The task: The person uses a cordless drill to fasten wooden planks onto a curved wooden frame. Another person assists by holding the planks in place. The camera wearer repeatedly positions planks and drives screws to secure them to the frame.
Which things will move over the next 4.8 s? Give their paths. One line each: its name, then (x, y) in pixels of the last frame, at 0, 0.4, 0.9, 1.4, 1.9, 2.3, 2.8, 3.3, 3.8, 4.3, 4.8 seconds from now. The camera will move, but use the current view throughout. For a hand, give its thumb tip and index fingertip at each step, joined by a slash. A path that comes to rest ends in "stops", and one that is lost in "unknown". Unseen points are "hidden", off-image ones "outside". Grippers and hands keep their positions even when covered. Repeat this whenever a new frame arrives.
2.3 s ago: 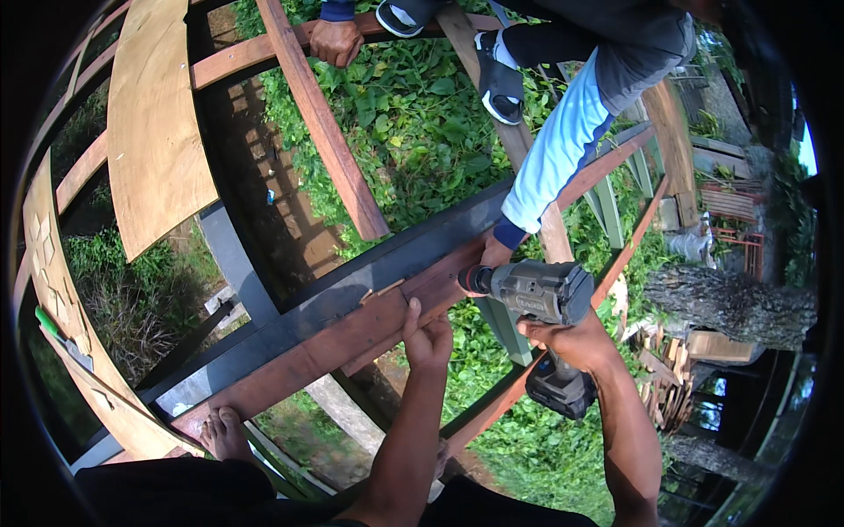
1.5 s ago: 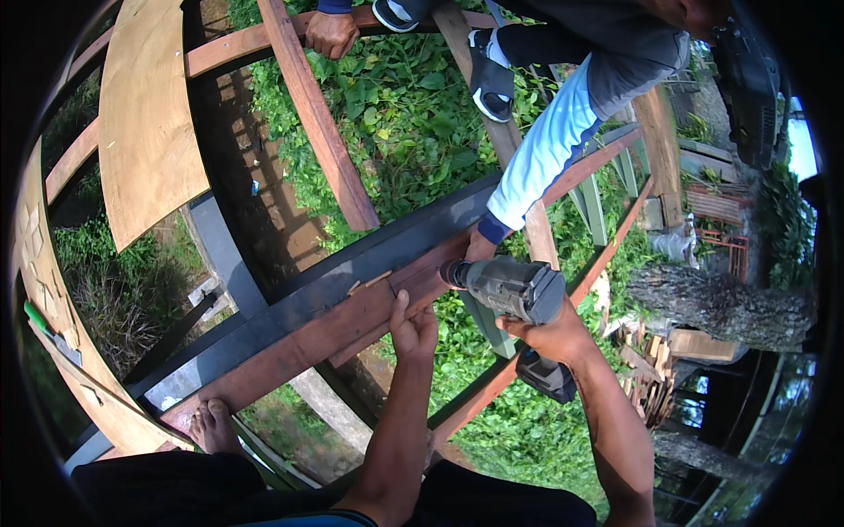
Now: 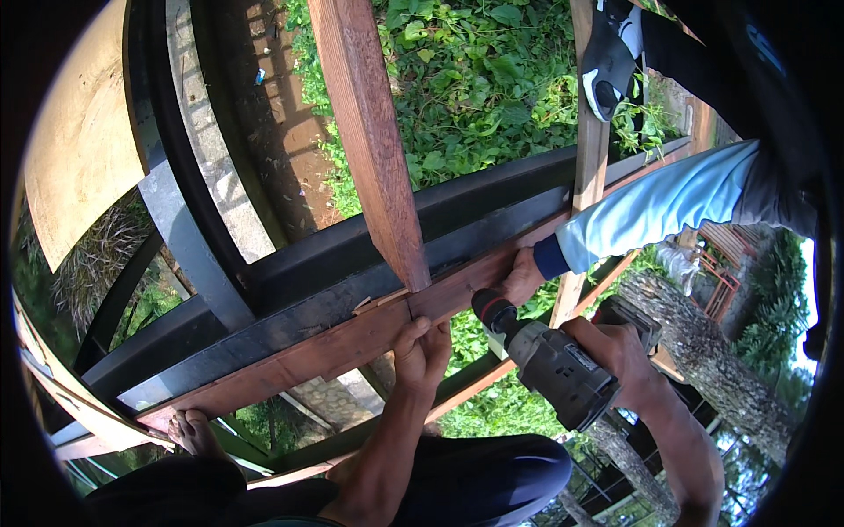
grey cordless drill: (564, 369) (558, 374) (551, 369) (492, 384) (502, 465) (491, 454) (494, 453) (488, 452) (489, 457) (485, 456) (481, 450)
left hand: (423, 321)/(415, 288) (420, 319)/(413, 288) (417, 315)/(412, 281) (402, 276)/(412, 258) (413, 292)/(424, 261) (370, 221)/(394, 216) (362, 224)/(387, 218) (362, 230)/(387, 221) (363, 235)/(389, 226) (367, 240)/(407, 230) (363, 241)/(400, 232)
right hand: (559, 376)/(566, 339) (550, 382)/(559, 344) (551, 376)/(563, 341) (499, 402)/(515, 369) (477, 480)/(496, 462) (464, 470)/(480, 452) (466, 471)/(482, 450) (458, 467)/(477, 446) (460, 472)/(483, 450) (454, 473)/(481, 449) (455, 463)/(476, 440)

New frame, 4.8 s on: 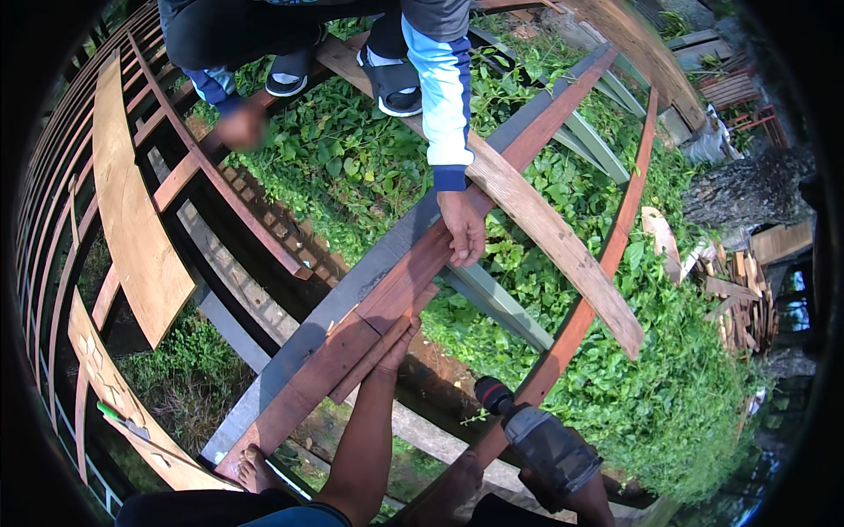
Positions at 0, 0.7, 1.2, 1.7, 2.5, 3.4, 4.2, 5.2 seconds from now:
grey cordless drill: (549, 448) (556, 432) (545, 421) (571, 442) (572, 441) (559, 399) (247, 458) (83, 353)
left hand: (362, 312)/(384, 292) (411, 330)/(390, 296) (417, 309)/(368, 258) (458, 273)/(440, 215) (458, 260)/(439, 227) (403, 279)/(388, 243) (148, 455)/(212, 389) (66, 323)/(75, 318)
right hand: (521, 474)/(536, 439) (519, 464)/(535, 427) (515, 453)/(529, 416) (540, 469)/(559, 436) (538, 470)/(549, 446) (544, 423)/(541, 395) (271, 488)/(234, 398) (442, 440)/(444, 372)

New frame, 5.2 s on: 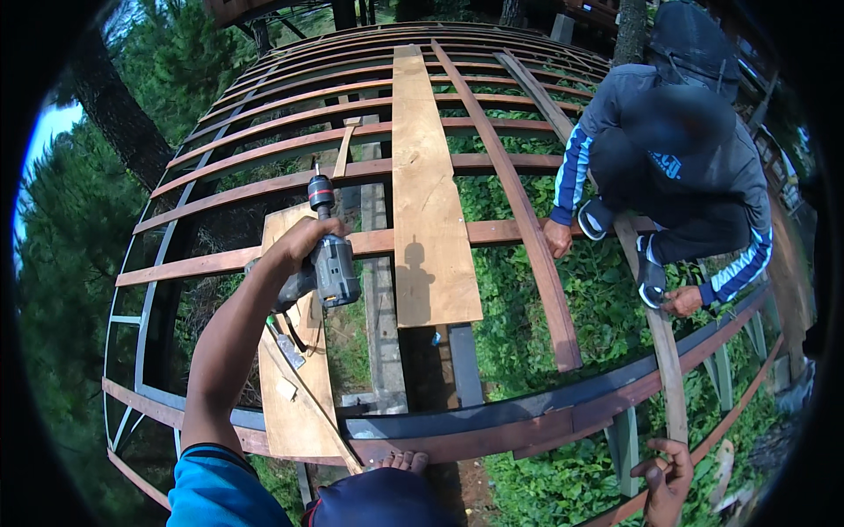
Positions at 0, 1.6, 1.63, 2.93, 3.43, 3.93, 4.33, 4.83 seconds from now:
grey cordless drill: (330, 263) (422, 237) (420, 238) (416, 253) stops
long reddish-brown grooved plank: (514, 195) (514, 195) (514, 195) (525, 250) (498, 293) (500, 307) (508, 302) (538, 220)
left hand: (342, 229)/(345, 233) (426, 290)/(435, 272) (429, 291)/(435, 272) (442, 293)/(445, 274) (445, 291)/(448, 270) (443, 288)/(449, 268) (443, 291)/(447, 272) (440, 297)/(445, 277)
right hand: (655, 467)/(661, 442) (611, 420)/(625, 393) (606, 402)/(621, 374) (554, 299)/(571, 288) (572, 351)/(590, 342) (577, 363)/(594, 355) (578, 365)/(595, 356) (590, 309)/(604, 301)

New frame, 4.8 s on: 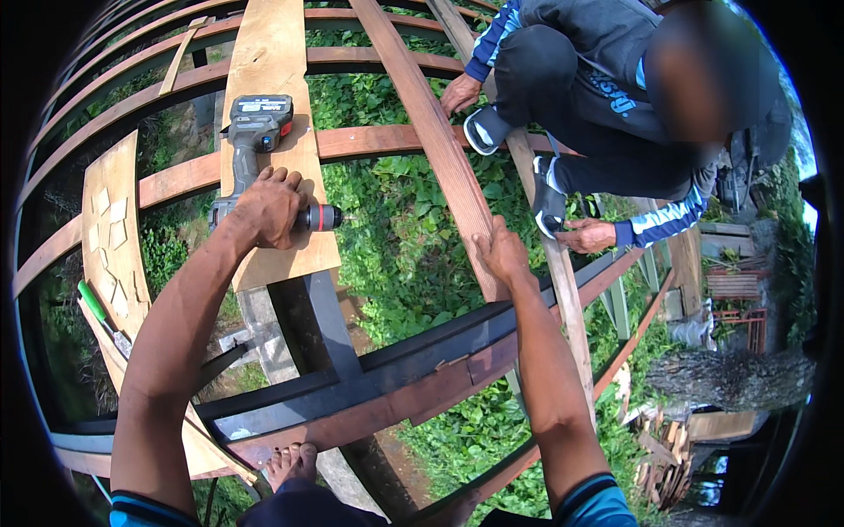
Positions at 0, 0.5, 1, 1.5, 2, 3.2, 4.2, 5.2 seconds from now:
grey cordless drill: (247, 180) (250, 171) (251, 166) (251, 167) (246, 172) (264, 167) (258, 162) (274, 179)
long reddish-brown grooved plank: (433, 132) (481, 207) (499, 232) (485, 206) (453, 146) (499, 267) (511, 286) (518, 316)
left hand: (286, 236)/(290, 207) (281, 230)/(287, 199) (286, 218)/(288, 198) (282, 227)/(287, 200) (281, 239)/(285, 208) (267, 201)/(279, 181) (273, 215)/(282, 193) (275, 202)/(282, 184)
right hand: (479, 238)/(496, 229) (513, 298)/(532, 291) (527, 314)/(544, 305) (528, 323)/(544, 315) (528, 335)/(544, 332) (544, 417)/(556, 400) (556, 435)/(570, 427) (605, 438)/(600, 443)

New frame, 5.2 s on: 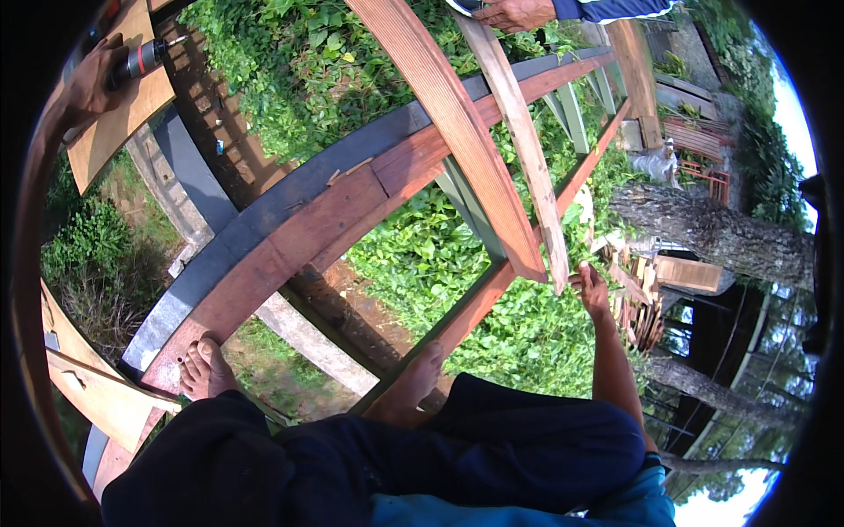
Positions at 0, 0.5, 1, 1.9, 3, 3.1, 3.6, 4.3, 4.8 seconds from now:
grey cordless drill: (111, 63) (114, 79) (97, 64) (492, 428) (524, 371) (524, 367) (528, 340) (546, 321) (540, 320)
left hand: (116, 84)/(120, 63) (108, 98)/(112, 69) (106, 90)/(116, 61) (633, 439)/(547, 304) (443, 353)/(436, 316) (440, 350)/(435, 309) (416, 346)/(408, 307) (416, 355)/(419, 322) (418, 358)/(416, 328)
right hand: (581, 265)/(574, 271) (542, 400)/(542, 402) (475, 370)/(479, 359) (403, 390)/(462, 323) (510, 378)/(513, 369) (512, 372)/(516, 363) (515, 351)/(519, 343) (533, 344)/(541, 313) (529, 341)/(533, 318)

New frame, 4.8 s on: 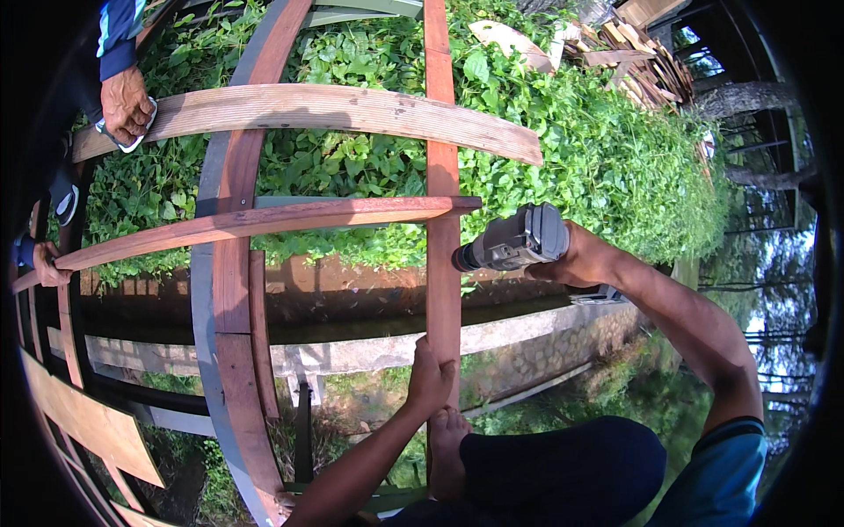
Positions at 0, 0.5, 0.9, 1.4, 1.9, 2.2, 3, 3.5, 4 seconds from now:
grey cordless drill: (525, 240) (538, 282) (542, 268) (546, 283) (555, 315) (595, 226) (532, 160) (522, 128) (525, 136)
left hand: (452, 364)/(430, 338) (471, 298)/(442, 282) (473, 303)/(443, 284) (468, 301)/(439, 286) (459, 292)/(437, 286) (459, 292)/(436, 288) (462, 293)/(434, 295) (469, 298)/(440, 285) (470, 302)/(442, 285)
right hand: (530, 276)/(514, 244) (551, 308)/(519, 256) (538, 264)/(520, 258) (546, 302)/(525, 261) (538, 345)/(536, 314) (573, 259)/(562, 231) (526, 193)/(511, 177) (525, 162)/(510, 144) (528, 159)/(510, 134)

